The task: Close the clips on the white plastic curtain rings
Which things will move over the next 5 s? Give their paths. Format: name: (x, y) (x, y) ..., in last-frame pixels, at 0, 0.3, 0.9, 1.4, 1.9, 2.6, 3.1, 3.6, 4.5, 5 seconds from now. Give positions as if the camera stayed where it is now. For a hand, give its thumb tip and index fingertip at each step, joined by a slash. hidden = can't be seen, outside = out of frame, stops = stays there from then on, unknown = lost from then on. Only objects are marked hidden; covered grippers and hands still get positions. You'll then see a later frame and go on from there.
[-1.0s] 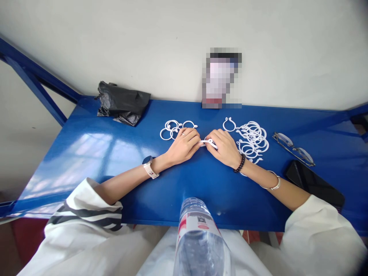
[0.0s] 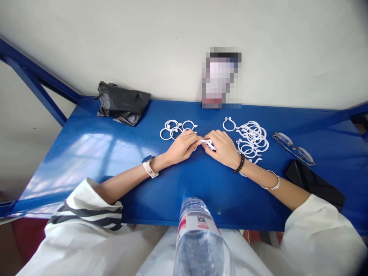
white plastic curtain ring: (204, 142) (203, 142) (195, 143) (199, 139) (201, 141) (202, 141) (202, 139) (200, 139) (206, 151) (206, 147)
left hand: (200, 143)/(203, 142) (201, 144)/(205, 142) (199, 140)/(201, 142) (198, 142)/(205, 142) (202, 146)/(208, 141) (199, 140)/(200, 141) (202, 144)/(202, 146) (203, 144)/(204, 132) (206, 153)/(203, 150) (206, 154)/(201, 152)
right hand: (203, 143)/(204, 143) (203, 144)/(203, 143) (208, 142)/(205, 142) (205, 141)/(201, 139) (205, 140)/(203, 139) (209, 139)/(204, 137) (213, 137)/(207, 133) (212, 137)/(207, 137) stops

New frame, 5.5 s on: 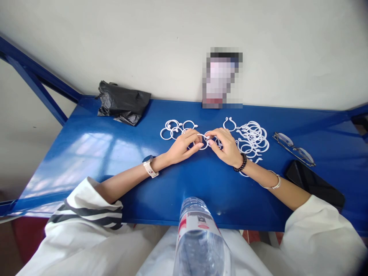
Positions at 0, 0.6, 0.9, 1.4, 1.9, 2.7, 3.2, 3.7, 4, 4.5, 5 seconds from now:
white plastic curtain ring: (201, 142) (200, 143) (199, 143) (198, 144) (198, 144) (195, 135) stops
left hand: (203, 144)/(197, 147) (205, 149)/(194, 149) (204, 147)/(194, 149) (203, 147)/(193, 149) (202, 148)/(192, 150) (199, 138)/(197, 127) (197, 137)/(196, 124) (200, 142)/(205, 140) (200, 141)/(205, 141) (200, 141)/(203, 144) (199, 142)/(202, 146)
right hand: (209, 140)/(205, 138) (208, 141)/(207, 142) (209, 140)/(206, 142) (207, 143)/(208, 147) (207, 144)/(209, 149) (214, 136)/(209, 129) (207, 141)/(204, 131) stops

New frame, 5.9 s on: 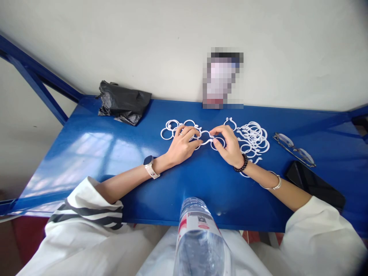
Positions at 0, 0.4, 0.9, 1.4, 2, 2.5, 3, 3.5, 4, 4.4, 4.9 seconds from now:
white plastic curtain ring: (204, 138) (204, 137) (203, 138) (201, 141) (202, 144) (202, 144) (200, 143) (199, 143) (195, 147) (198, 147) (200, 145)
left hand: (199, 140)/(201, 144) (199, 140)/(201, 142) (206, 148)/(209, 129) (206, 148)/(205, 132) (208, 152)/(205, 140) (208, 151)/(204, 140) (206, 148)/(205, 137) (204, 146)/(204, 138) (204, 145)/(203, 145) stops
right hand: (214, 138)/(210, 136) (210, 138)/(212, 137) (211, 139)/(212, 140) (211, 140)/(209, 138) (209, 141)/(207, 140) (209, 140)/(207, 140) (209, 140)/(207, 140) (209, 140)/(210, 144) (207, 142)/(208, 146) (203, 150)/(200, 147) (204, 147)/(203, 148)

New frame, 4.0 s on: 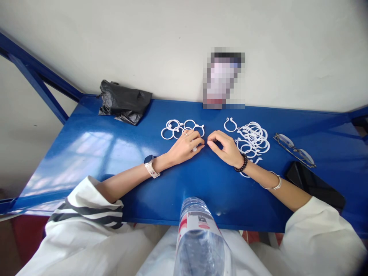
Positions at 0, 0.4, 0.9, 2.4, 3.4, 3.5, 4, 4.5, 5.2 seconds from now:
white plastic curtain ring: (195, 147) (198, 147) (200, 145) (203, 136) (202, 137) (202, 138) (202, 139) (201, 138) (197, 133)
left hand: (204, 145)/(203, 145) (207, 148)/(201, 146) (205, 147)/(202, 146) (204, 142)/(202, 139) (204, 142)/(198, 142) (205, 143)/(199, 143) (205, 145)/(198, 144) (203, 141)/(198, 141) (196, 136)/(194, 137)
right hand: (208, 142)/(209, 146) (203, 150)/(200, 147) (204, 147)/(203, 148) (211, 135)/(212, 140) (210, 136)/(210, 138) (210, 137)/(211, 139) (209, 137)/(212, 143) (210, 136)/(210, 138) (214, 148)/(204, 131)

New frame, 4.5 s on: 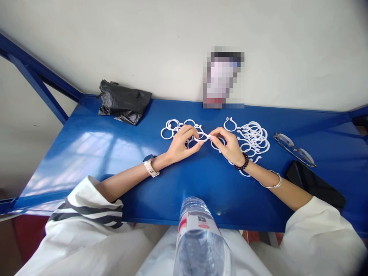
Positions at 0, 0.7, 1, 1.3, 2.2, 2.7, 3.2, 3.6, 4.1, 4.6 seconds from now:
white plastic curtain ring: (201, 137) (196, 133) stops
white plastic curtain ring: (218, 143) (218, 143) (218, 143) (218, 143) (219, 141) (212, 138) (210, 136) (207, 133) stops
left hand: (203, 141)/(198, 141) (195, 136)/(194, 136) stops
right hand: (210, 135)/(209, 138) (213, 148)/(204, 131) (214, 146)/(204, 132) (215, 145)/(207, 129) (214, 144)/(207, 128) (210, 141)/(205, 129) (210, 140)/(206, 130) (214, 138)/(208, 129) (215, 139)/(213, 136) (212, 139)/(211, 130)

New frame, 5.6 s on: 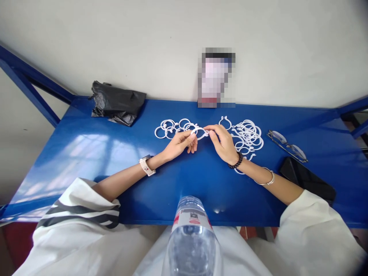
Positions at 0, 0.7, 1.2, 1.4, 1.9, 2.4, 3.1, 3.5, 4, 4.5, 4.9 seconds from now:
left hand: (198, 134)/(196, 146) (199, 135)/(196, 148) (199, 136)/(196, 148) (199, 135)/(196, 149) (199, 136)/(196, 149) (199, 136)/(196, 148) (199, 134)/(195, 144) (199, 134)/(195, 145) (201, 137)/(192, 148) (202, 138)/(193, 151) (203, 139)/(191, 153)
right hand: (210, 131)/(203, 131) (211, 131)/(206, 140) (210, 131)/(206, 143) (210, 132)/(206, 144) (209, 132)/(207, 143) (207, 133)/(208, 145) (206, 133)/(206, 142) (207, 132)/(204, 143) (205, 134)/(205, 142) (205, 135)/(206, 145) (205, 135)/(207, 145)

